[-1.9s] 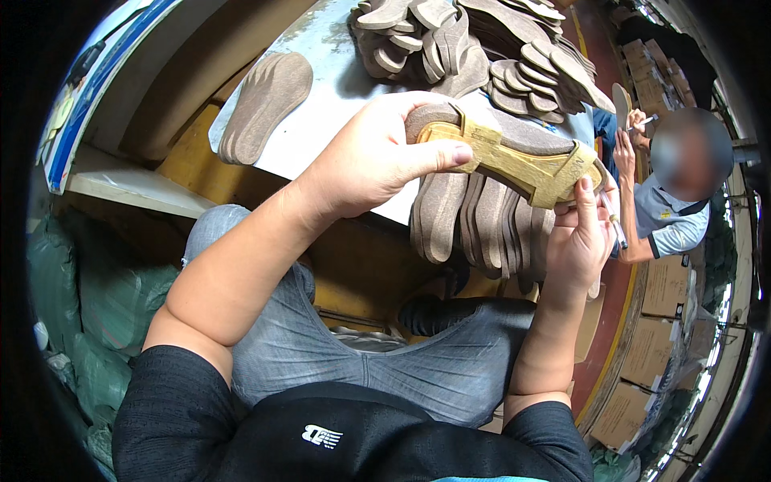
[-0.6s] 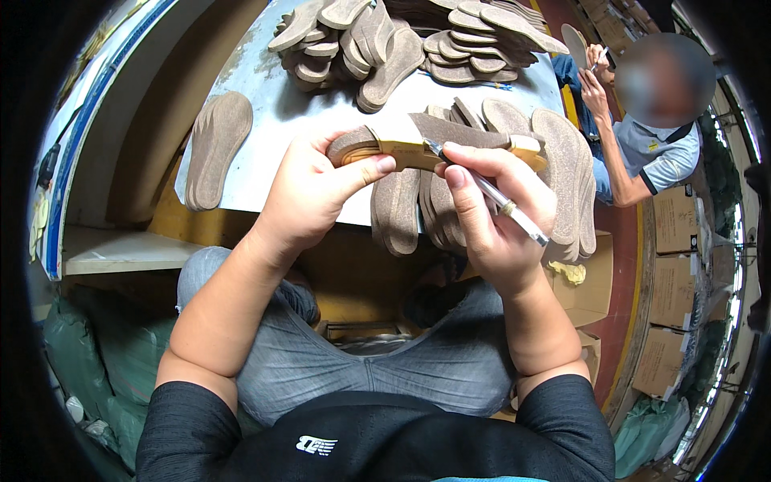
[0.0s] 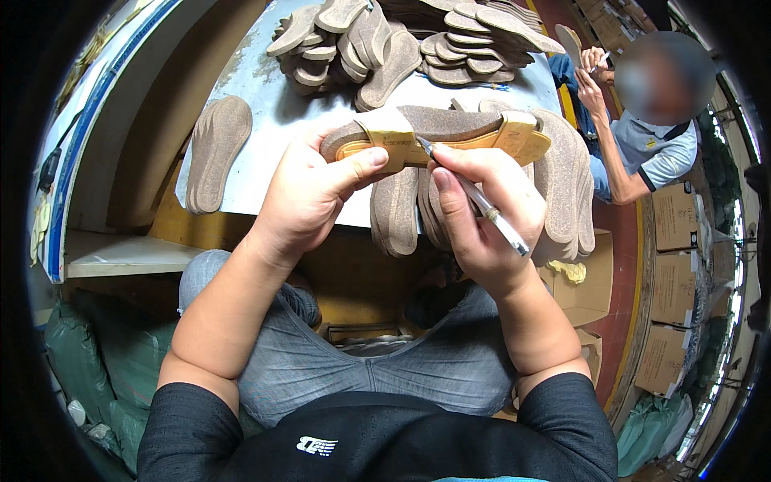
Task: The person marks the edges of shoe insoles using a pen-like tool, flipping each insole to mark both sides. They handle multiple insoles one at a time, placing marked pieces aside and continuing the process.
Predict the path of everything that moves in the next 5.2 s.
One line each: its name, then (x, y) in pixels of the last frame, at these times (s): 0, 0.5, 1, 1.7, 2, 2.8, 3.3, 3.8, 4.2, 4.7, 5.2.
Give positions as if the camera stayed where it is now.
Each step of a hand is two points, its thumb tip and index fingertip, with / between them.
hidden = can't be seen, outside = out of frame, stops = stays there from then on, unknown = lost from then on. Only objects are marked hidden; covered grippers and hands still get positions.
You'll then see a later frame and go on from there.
brown insole: (434, 124) (432, 127) (425, 125) (421, 125) (418, 126) (397, 102) (389, 102) (385, 100) (379, 100) (384, 98) (408, 100)
yellow tabbed marking template: (443, 147) (426, 142) (418, 140) (420, 145) (420, 145) (414, 113) (407, 113) (403, 107) (397, 106) (403, 101) (422, 99)
clear marking pen: (475, 196) (448, 206) (431, 207) (429, 213) (429, 210) (404, 208) (400, 212) (396, 218) (390, 220) (434, 197) (429, 207)
left hand: (381, 152)/(395, 129) (390, 164)/(405, 148) (390, 162)/(408, 149) (386, 155)/(404, 147) (385, 155)/(402, 145) (344, 123)/(371, 116) (348, 128)/(370, 117) (338, 125)/(360, 118) (335, 128)/(350, 123) (330, 122)/(358, 111) (329, 124)/(362, 107)
right hand: (439, 178)/(440, 156) (410, 184)/(412, 158) (398, 179)/(398, 169) (392, 174)/(390, 167) (392, 174)/(390, 163) (371, 189)/(372, 170) (363, 189)/(373, 182) (358, 192)/(366, 185) (355, 194)/(361, 188) (397, 170)/(407, 158) (401, 179)/(408, 172)

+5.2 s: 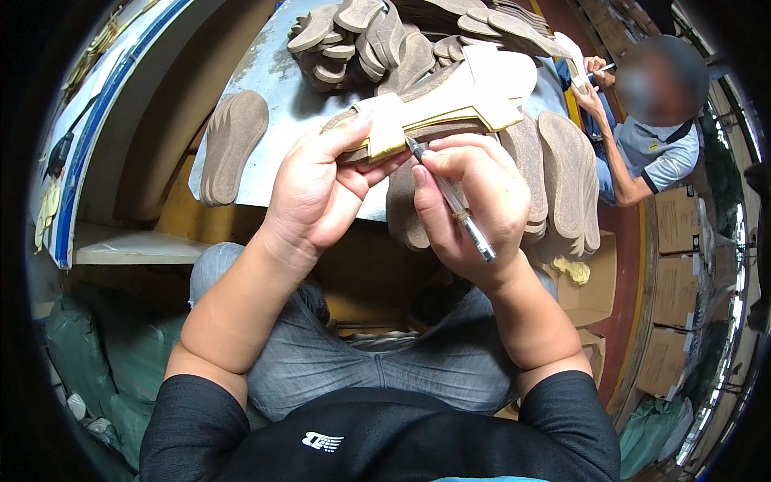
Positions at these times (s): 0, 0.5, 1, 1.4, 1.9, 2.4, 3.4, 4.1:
brown insole: (430, 99) (424, 97) (422, 96) (417, 116) (361, 90) (299, 127) (291, 47) (360, 20)
yellow tabbed marking template: (443, 99) (438, 96) (430, 84) (418, 131) (387, 158) (417, 136) (448, 152) (465, 218)
clear marking pen: (451, 199) (451, 201) (442, 200) (506, 162) (472, 162) (485, 172) (513, 163) (533, 204)
left hand: (355, 118)/(385, 104) (352, 110)/(383, 99) (342, 111)/(373, 102) (335, 89)/(368, 97) (268, 83)/(312, 89) (238, 136)/(263, 134) (285, 94)/(289, 75) (429, 222)/(424, 162)
right hand: (424, 172)/(433, 165) (420, 172)/(429, 168) (413, 174)/(420, 166) (461, 147)/(487, 109) (437, 158)/(458, 125) (458, 157)/(465, 138) (485, 164)/(498, 149) (473, 198)/(487, 180)

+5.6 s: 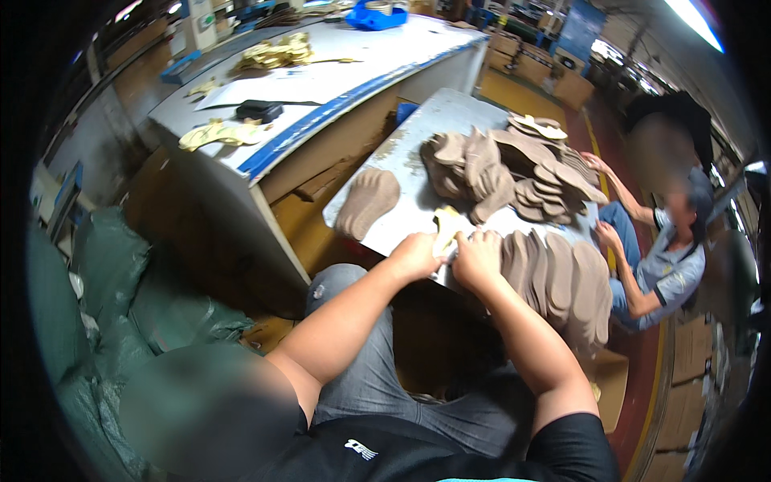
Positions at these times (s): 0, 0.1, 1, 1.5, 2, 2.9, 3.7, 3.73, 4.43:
black phone: (259, 111) (259, 111) (259, 111) (249, 112) (275, 105) (488, 241) (589, 302) (593, 305) (652, 346)
yellow template with green print: (220, 135) (220, 135) (220, 135) (220, 135) (220, 135) (221, 124) (346, 45) stops
white paper sheet: (255, 94) (255, 94) (255, 94) (255, 94) (255, 94) (255, 94) (254, 87) (255, 78) (270, 43)
left hand: (444, 262)/(436, 244) (443, 265)/(435, 248) (433, 233)/(429, 215) (413, 253)/(413, 237) (272, 172)/(259, 157) (236, 150)/(237, 153) (353, 106)/(335, 104) (345, 108)/(328, 102) (281, 125)/(265, 112)
right hand: (460, 255)/(463, 234) (463, 262)/(465, 234) (459, 161)/(445, 148) (266, 132)/(276, 112) (278, 120)/(295, 112) (497, 223)/(489, 233) (613, 415)/(610, 425) (612, 420)/(609, 430) (645, 337)/(643, 335)

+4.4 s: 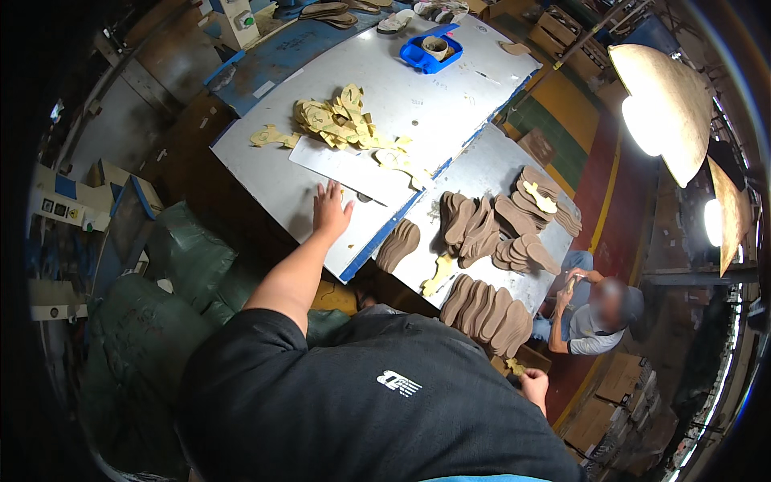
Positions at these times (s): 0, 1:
black phone: (518, 382) (452, 244)
left hand: (351, 202)/(337, 182) (438, 240)/(443, 238)
right hand: (520, 375)/(521, 373) (454, 277)/(473, 211)

